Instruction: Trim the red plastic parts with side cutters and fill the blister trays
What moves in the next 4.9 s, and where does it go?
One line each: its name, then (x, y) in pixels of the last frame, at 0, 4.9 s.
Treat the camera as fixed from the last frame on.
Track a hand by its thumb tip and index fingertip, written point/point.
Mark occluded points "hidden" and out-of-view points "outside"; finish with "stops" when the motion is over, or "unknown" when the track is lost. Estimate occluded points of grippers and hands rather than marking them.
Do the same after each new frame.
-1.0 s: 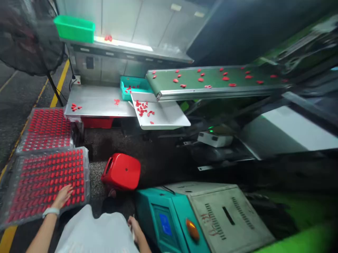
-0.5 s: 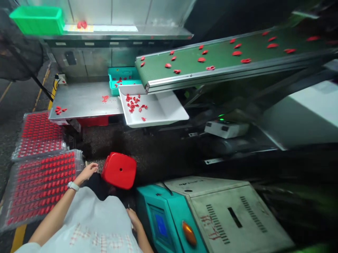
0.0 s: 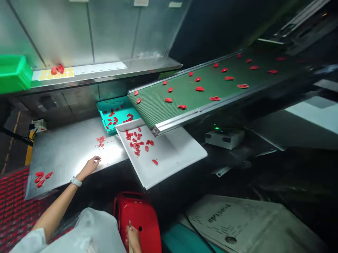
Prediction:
left hand: (100, 162)/(101, 162) (112, 114)/(112, 115)

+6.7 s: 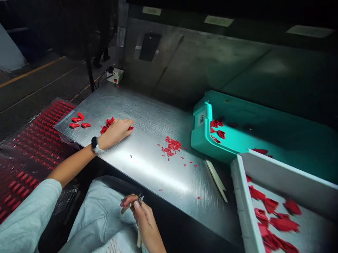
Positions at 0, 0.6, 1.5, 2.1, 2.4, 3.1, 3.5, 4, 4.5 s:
side cutters: (138, 204) (150, 197) (155, 198) (151, 194) (151, 191) (150, 194) (146, 195) (140, 193) (144, 196)
red plastic part: (130, 128) (138, 177) (152, 179) (152, 179) (151, 178) (102, 141) (88, 133) (89, 133) (91, 132)
red plastic part: hidden hidden hidden hidden hidden hidden hidden (103, 128) (141, 177)
left hand: (130, 130)/(132, 129) (149, 188)/(148, 173) (154, 182)/(151, 178) (152, 183)/(152, 177) (146, 180)/(148, 175) (103, 139)/(99, 138) (89, 131)/(85, 128) (105, 132)/(107, 125) (140, 180)/(141, 175)
right hand: (135, 197)/(124, 205) (158, 193)/(141, 208) (161, 186)/(141, 207) (155, 184)/(145, 209) (156, 182)/(150, 207) (153, 180)/(138, 204) (149, 183)/(135, 204) (145, 182)/(129, 202) (146, 181)/(131, 210)

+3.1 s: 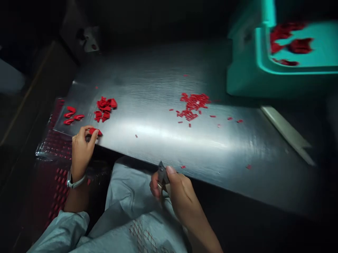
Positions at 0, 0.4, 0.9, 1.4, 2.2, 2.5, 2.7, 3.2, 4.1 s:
side cutters: (163, 179) (161, 178) (153, 178) (150, 187) (153, 191) (152, 190) (152, 185) (151, 175) (153, 171)
red plastic part: (96, 132) (81, 129) stops
red plastic part: hidden hidden (92, 118) (141, 168) (143, 176) (150, 182) (153, 174) (155, 167) (158, 164)
left hand: (98, 130)/(95, 130) (84, 126)/(79, 123) (99, 120)/(98, 113) (140, 169)/(138, 163) (130, 179)/(122, 177) (137, 181)/(138, 183) (137, 189)/(145, 162) (145, 168)/(146, 154) (150, 163)/(146, 153)
right hand: (163, 162)/(152, 191) (161, 165)/(152, 189) (156, 164)/(144, 188) (147, 168)/(138, 204) (153, 173)/(146, 209) (152, 172)/(147, 206) (154, 170)/(151, 202) (154, 168)/(159, 197) (156, 167)/(164, 195)

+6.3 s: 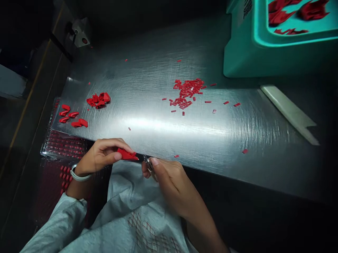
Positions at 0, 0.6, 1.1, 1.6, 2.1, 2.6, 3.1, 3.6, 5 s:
side cutters: (149, 165) (150, 172) (148, 170) (146, 169) (145, 170) (142, 167) (142, 165) (143, 164) (146, 164)
red plastic part: (127, 155) (135, 160) (138, 161) (137, 162) (136, 162) (135, 158) (133, 156) (134, 154) (114, 138)
left hand: (126, 158)/(135, 158) (127, 148)/(141, 160) (133, 152)/(140, 163) (130, 152)/(135, 165) (130, 153)/(135, 165) (128, 151)/(135, 160) (130, 159)/(134, 155) (131, 157)/(129, 157) (116, 140)/(115, 137)
right hand: (149, 154)/(144, 179) (151, 162)/(154, 191) (149, 161)/(157, 190) (146, 160)/(150, 191) (144, 160)/(151, 189) (144, 159)/(150, 188) (145, 160)/(153, 187) (147, 158)/(153, 185) (149, 157)/(142, 181)

